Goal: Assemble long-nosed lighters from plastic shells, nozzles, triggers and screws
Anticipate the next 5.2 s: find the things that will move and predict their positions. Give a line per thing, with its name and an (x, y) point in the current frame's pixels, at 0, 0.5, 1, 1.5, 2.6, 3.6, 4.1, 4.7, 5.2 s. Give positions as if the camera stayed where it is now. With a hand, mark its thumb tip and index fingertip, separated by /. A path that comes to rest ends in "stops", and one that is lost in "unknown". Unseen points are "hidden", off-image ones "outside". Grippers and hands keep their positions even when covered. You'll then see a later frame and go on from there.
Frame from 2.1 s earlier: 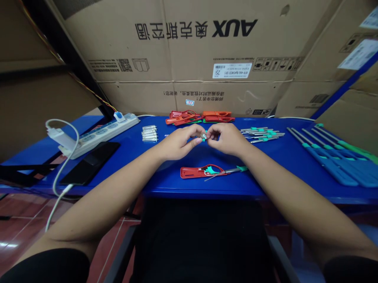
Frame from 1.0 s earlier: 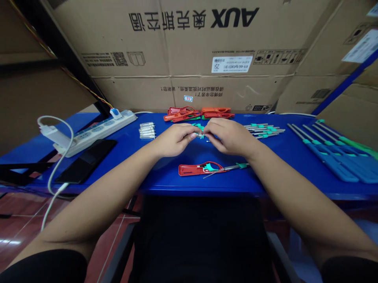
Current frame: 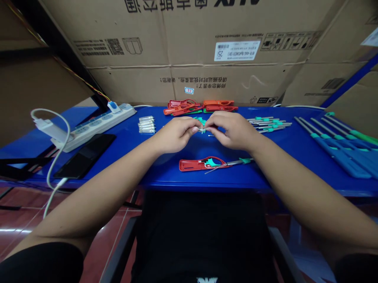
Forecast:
small clear gas tank with valve: (199, 130) (193, 167) (195, 167) (198, 170) (199, 170) stops
left hand: (198, 129)/(202, 131) (192, 166)/(198, 164) (195, 170)/(201, 165) (201, 175)/(205, 166) stops
right hand: (210, 130)/(205, 130) (213, 174)/(211, 175) (210, 172)/(209, 174) (212, 168)/(207, 169) (213, 168)/(207, 166) (212, 170)/(205, 168) (212, 169)/(211, 171) stops

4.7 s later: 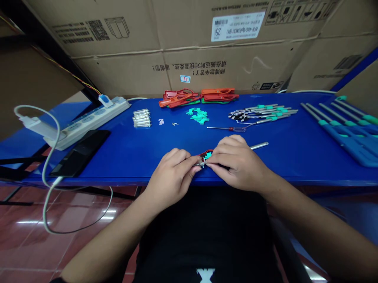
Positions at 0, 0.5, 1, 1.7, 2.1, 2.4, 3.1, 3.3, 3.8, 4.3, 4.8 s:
red lighter shell with green trigger and metal nozzle: (208, 156) (208, 155) (209, 157) (206, 158) (204, 162) (203, 162) (207, 159) stops
small clear gas tank with valve: (198, 165) (199, 165) (199, 166) (198, 166) (194, 163) (193, 164) (191, 165) (192, 163) stops
left hand: (198, 168)/(203, 159) (198, 168)/(203, 160) (200, 171)/(203, 159) (199, 173)/(201, 161) (196, 168)/(197, 159) (195, 168)/(198, 160) (194, 163)/(196, 163) (194, 162)/(195, 162) (193, 162)/(194, 161) (185, 158)/(192, 154) (188, 162)/(191, 161)
right hand: (209, 164)/(208, 166) (210, 165)/(208, 167) (216, 161)/(210, 160) (210, 163)/(207, 167) (203, 161)/(202, 162) (203, 162)/(202, 163) (217, 160)/(213, 160) (219, 163)/(214, 162) (220, 163)/(214, 162) stops

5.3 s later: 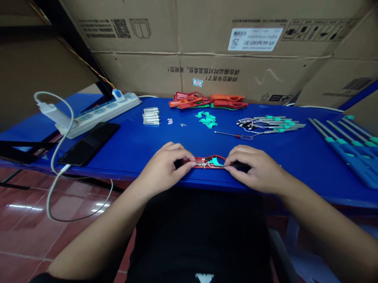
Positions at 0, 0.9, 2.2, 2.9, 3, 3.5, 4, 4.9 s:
left hand: (195, 163)/(196, 163) (208, 167)/(214, 167) (207, 168)/(213, 168) (209, 168)/(213, 172) stops
right hand: (229, 168)/(226, 169) (229, 170)/(224, 170) (226, 170)/(221, 170) (223, 170)/(220, 173) (222, 170)/(220, 173) (220, 168)/(218, 171) (226, 163)/(222, 165) (223, 167)/(224, 172)

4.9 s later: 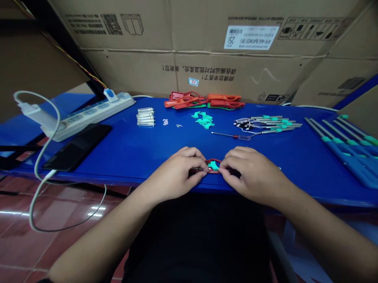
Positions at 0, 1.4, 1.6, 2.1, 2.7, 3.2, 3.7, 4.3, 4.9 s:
red lighter shell with green trigger and metal nozzle: (214, 166) (212, 169) (211, 168) (210, 169) (209, 168) (210, 169) (210, 169) (208, 170) (206, 169)
left hand: (206, 173)/(210, 175) (205, 176)/(210, 170) (206, 176)/(214, 174) (203, 178)/(207, 170) (202, 178)/(204, 169) (203, 178)/(201, 172) (197, 176)/(197, 172) stops
right hand: (221, 169)/(221, 174) (215, 172)/(218, 176) (214, 172)/(216, 175) (210, 173)/(214, 174) (213, 169)/(215, 175) (214, 171)/(220, 176) (212, 171)/(219, 176) (207, 171)/(200, 173) (207, 169)/(201, 174)

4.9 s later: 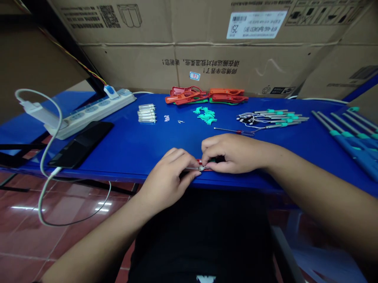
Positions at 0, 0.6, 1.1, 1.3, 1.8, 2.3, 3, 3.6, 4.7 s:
small clear gas tank with valve: (194, 168) (195, 165) (193, 163) (196, 161) (198, 158) (196, 159) stops
left hand: (199, 171)/(198, 170) (195, 165)/(201, 162) (197, 170)/(200, 163) (196, 164)/(199, 161) (197, 159)/(196, 155) (198, 159)/(200, 156) (199, 163)/(201, 160) stops
right hand: (210, 165)/(204, 170) (207, 163)/(204, 166) (208, 162)/(206, 165) (209, 160)/(205, 164) (208, 157)/(206, 159) (209, 158)/(206, 157) (215, 156)/(225, 159) (220, 161)/(220, 164) (217, 164)/(209, 166)

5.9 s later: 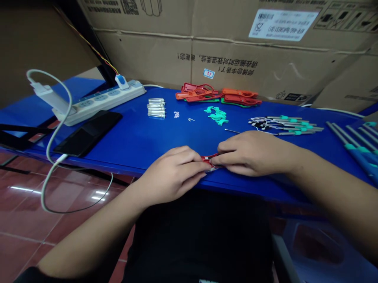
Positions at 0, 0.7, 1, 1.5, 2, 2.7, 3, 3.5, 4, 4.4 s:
left hand: (204, 176)/(213, 169) (205, 178)/(215, 175) (206, 179)/(215, 175) (206, 179)/(216, 176) (206, 179)/(215, 176) (206, 177)/(216, 176) (205, 178)/(216, 176) (204, 172)/(214, 168) (205, 174)/(215, 166) (209, 169)/(214, 160)
right hand: (225, 165)/(213, 166) (226, 172)/(216, 168) (224, 174)/(215, 168) (222, 175)/(211, 169) (225, 173)/(212, 168) (227, 173)/(212, 167) (230, 165)/(220, 163) (233, 158)/(227, 158) (231, 163)/(224, 161) (228, 168)/(224, 164)

